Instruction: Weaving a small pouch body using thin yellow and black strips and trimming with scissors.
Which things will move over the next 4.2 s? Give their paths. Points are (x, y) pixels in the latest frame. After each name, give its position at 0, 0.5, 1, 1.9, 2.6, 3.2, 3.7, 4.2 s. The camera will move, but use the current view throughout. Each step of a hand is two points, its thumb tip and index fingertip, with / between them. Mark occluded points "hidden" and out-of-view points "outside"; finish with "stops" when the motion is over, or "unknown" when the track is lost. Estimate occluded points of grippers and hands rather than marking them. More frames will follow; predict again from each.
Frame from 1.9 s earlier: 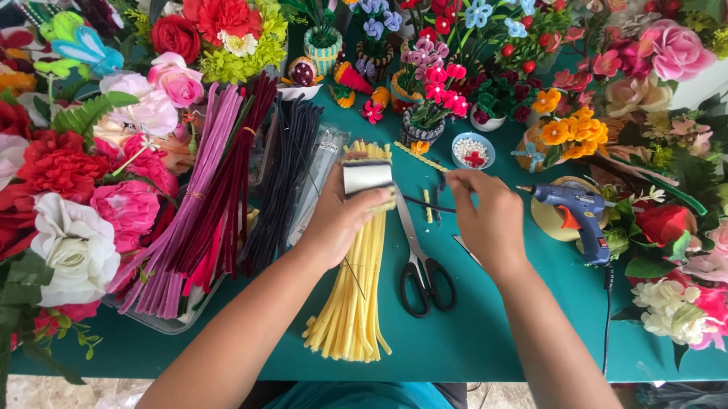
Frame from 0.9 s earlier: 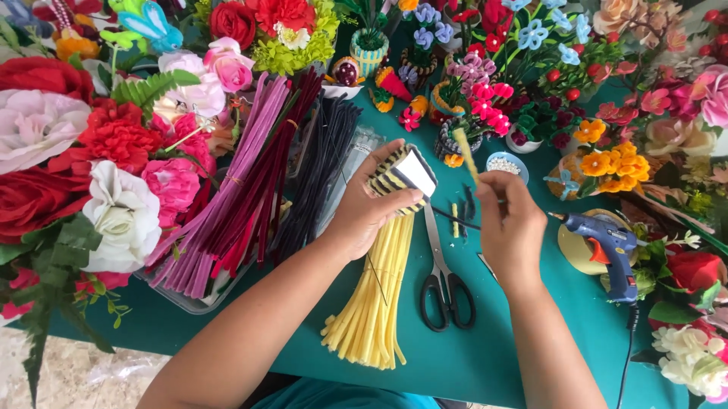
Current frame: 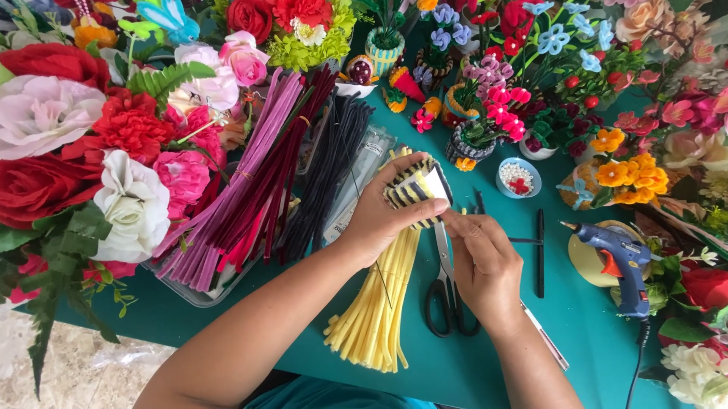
yellow and black striped woven pot: (419, 191) (443, 247) (443, 249) (442, 236) (440, 233) (421, 187) (394, 172) (414, 194)
black-handled scissors: (446, 272) (446, 272) (446, 272) (446, 272) (446, 272) (446, 274) (465, 289) (464, 292)
short twisted yellow pipe cleaner: (470, 233) (460, 284) (458, 288) (448, 277) (460, 245) (470, 218) (454, 160) (470, 201)
left hand: (441, 207)/(425, 156) (465, 265)/(473, 226) (457, 277)/(466, 230) (459, 270)/(462, 212) (452, 268)/(460, 201) (429, 196)/(423, 150) (404, 175)/(391, 136) (428, 206)/(414, 167)
right hand: (454, 228)/(441, 211) (477, 245)/(474, 242) (467, 245)/(462, 228) (464, 257)/(460, 245) (456, 258)/(454, 247) (439, 314)/(457, 296) (478, 326)/(474, 313) (462, 356)/(434, 305)

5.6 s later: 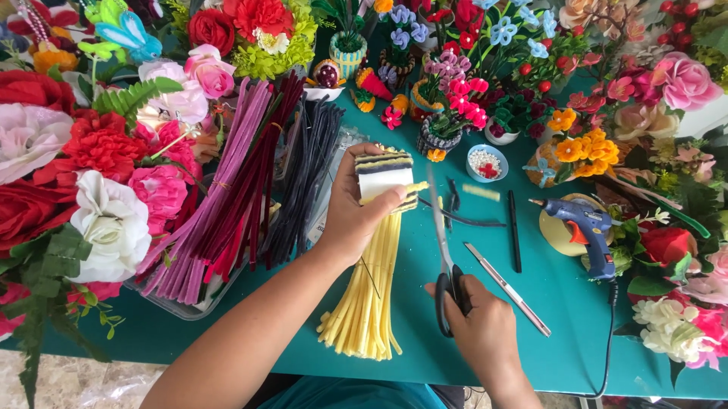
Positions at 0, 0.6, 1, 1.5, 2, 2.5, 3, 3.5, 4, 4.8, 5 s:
yellow and black striped woven pot: (386, 180) (400, 204) (414, 227) (433, 221) (416, 206) (409, 194) (384, 168) (402, 187) (403, 187) (395, 182) (394, 181)
short black pipe cleaner: (464, 220) (464, 220) (464, 220) (464, 220) (454, 214) (443, 208) (453, 175) (433, 200) (433, 197) (421, 187) (421, 186)
left hand: (401, 192)/(380, 159) (423, 224)/(392, 185) (437, 250)/(404, 213) (445, 246)/(429, 201) (434, 232)/(409, 184) (430, 224)/(412, 178) (405, 180)/(377, 149) (423, 210)/(402, 163) (426, 207)/(404, 163) (415, 188)/(396, 157) (413, 190)/(397, 159)
right hand: (430, 291)/(451, 304) (453, 278)/(461, 266) (448, 261)/(458, 244) (456, 244)/(442, 234) (447, 226)/(432, 228) (446, 200)/(440, 184) (466, 183)/(459, 173) (444, 210)/(436, 200) (438, 210)/(428, 206) (425, 218)/(423, 209) (426, 219)/(425, 213)

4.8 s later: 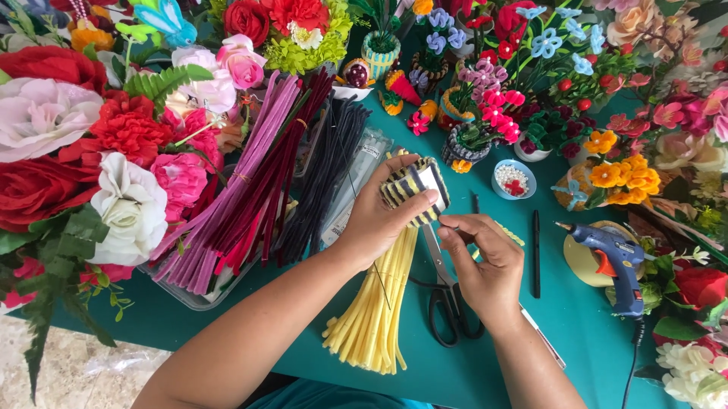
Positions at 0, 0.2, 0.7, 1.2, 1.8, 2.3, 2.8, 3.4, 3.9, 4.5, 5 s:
yellow and black striped woven pot: (415, 190) (415, 190) (436, 222) (434, 216) (437, 223) (412, 181) (387, 174) (406, 188) (409, 192) (412, 192) (403, 184)
black-handled scissors: (444, 278) (444, 278) (444, 278) (444, 278) (444, 278) (445, 276) (466, 293) (454, 278) (446, 259) (446, 263) (448, 268)
short black pipe cleaner: (442, 199) (442, 198) (460, 270) (445, 270) (441, 279) (494, 197) (464, 148) (493, 191) (493, 199) (495, 201) (413, 248)
left hand: (436, 199)/(418, 164) (434, 200)/(420, 167) (453, 234)/(452, 187) (454, 241)/(448, 188) (457, 254)/(456, 192) (420, 185)/(410, 140) (397, 169)/(383, 148) (418, 192)/(398, 158) (424, 199)/(404, 157) (428, 205)/(405, 161) (418, 194)/(393, 157)
right hand: (443, 231)/(442, 222) (444, 232)/(443, 226) (468, 231)/(459, 212) (461, 235)/(453, 213) (461, 252)/(450, 237) (448, 314)/(458, 306) (480, 334)/(482, 313) (456, 339)/(430, 292) (438, 309)/(420, 278) (432, 294)/(423, 298) (441, 298)/(460, 303)

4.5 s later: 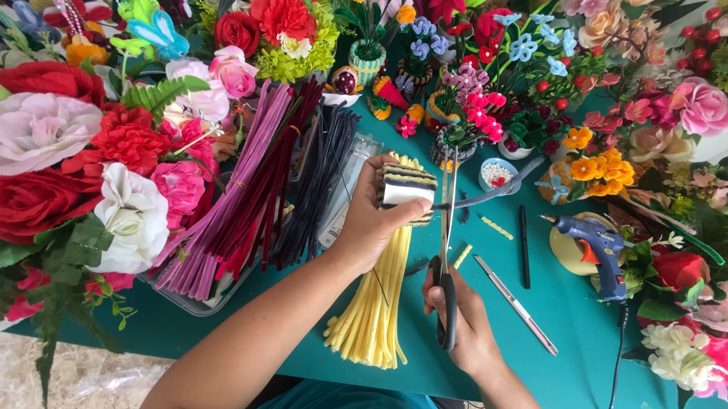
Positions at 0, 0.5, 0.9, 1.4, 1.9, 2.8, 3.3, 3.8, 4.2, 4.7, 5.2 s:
yellow and black striped woven pot: (407, 192) (398, 184) (398, 189) (419, 221) (433, 225) (430, 214) (394, 181) (382, 171) (418, 199) (471, 195) (465, 204)
black-handled scissors: (444, 256) (445, 263) (434, 273) stops
short black pipe cleaner: (487, 195) (412, 243) stops
left hand: (423, 204)/(399, 163) (413, 193)/(387, 159) (418, 206)/(382, 169) (443, 241)/(399, 203) (452, 249)/(418, 204) (449, 235)/(417, 193) (392, 163)/(395, 150) (385, 164)/(377, 148) (445, 222)/(411, 149) (438, 198)/(405, 146) (391, 212)/(395, 196)
right hand: (431, 289)/(421, 294) (438, 294)/(456, 298) (442, 280)/(442, 264) (452, 257)/(461, 242) (463, 251)/(452, 239) (456, 233)/(447, 232) (441, 215)/(441, 212) (407, 214)/(406, 223) (456, 204)/(458, 180) (450, 216)/(493, 169) (462, 218)/(473, 198)

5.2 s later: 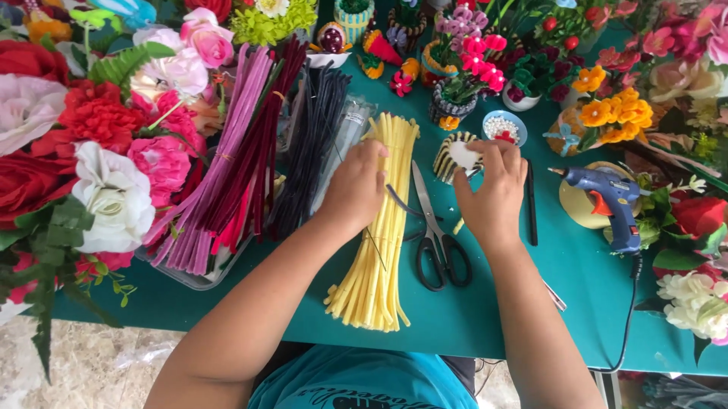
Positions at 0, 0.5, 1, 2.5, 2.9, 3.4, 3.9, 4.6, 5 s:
bunch of pink and maroon pipe cleaners: (231, 159) (231, 159) (226, 153) (210, 132) (214, 141) (207, 138) (208, 140) (249, 161) (267, 158)
white paper packet: hidden hidden hidden (209, 216) (224, 232) (212, 218) (218, 220) (248, 233) (228, 222)
left hand: (383, 173)/(385, 156) (400, 205)/(393, 182) (400, 182)/(401, 190) (266, 279)/(260, 248) (296, 288)/(279, 260) (299, 285)/(284, 258) (302, 286)/(289, 270) (317, 311)/(287, 281) (318, 313)/(291, 281)
right hand: (458, 174)/(468, 150) (403, 183)/(417, 185) (296, 170)/(280, 167) (230, 168)/(224, 153) (238, 177)/(232, 171) (227, 165)/(223, 151) (233, 179)/(227, 159) (301, 179)/(255, 173) (273, 185)/(244, 164)

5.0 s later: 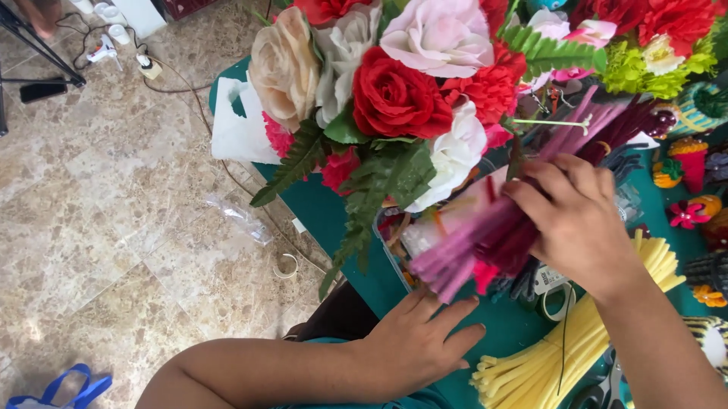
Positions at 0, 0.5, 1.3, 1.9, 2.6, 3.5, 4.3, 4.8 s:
bunch of pink and maroon pipe cleaners: (535, 199) (575, 211) (597, 156) (531, 193) (517, 193) stops
white paper packet: (449, 222) (502, 228) (487, 203) (449, 206) stops
long yellow pipe cleaner: hidden hidden hidden hidden hidden (651, 326) outside outside
left hand: (462, 367)/(476, 330) (478, 371)/(483, 348) outside outside (556, 364)/(556, 359) (605, 361)/(658, 334) (574, 387)/(580, 359) (600, 267)/(593, 272)
right hand: (508, 220)/(511, 188) (552, 235)/(558, 185) (594, 174)/(593, 117) (511, 222)/(519, 165) (662, 365)/(653, 345) (652, 333)/(637, 325) outside outside

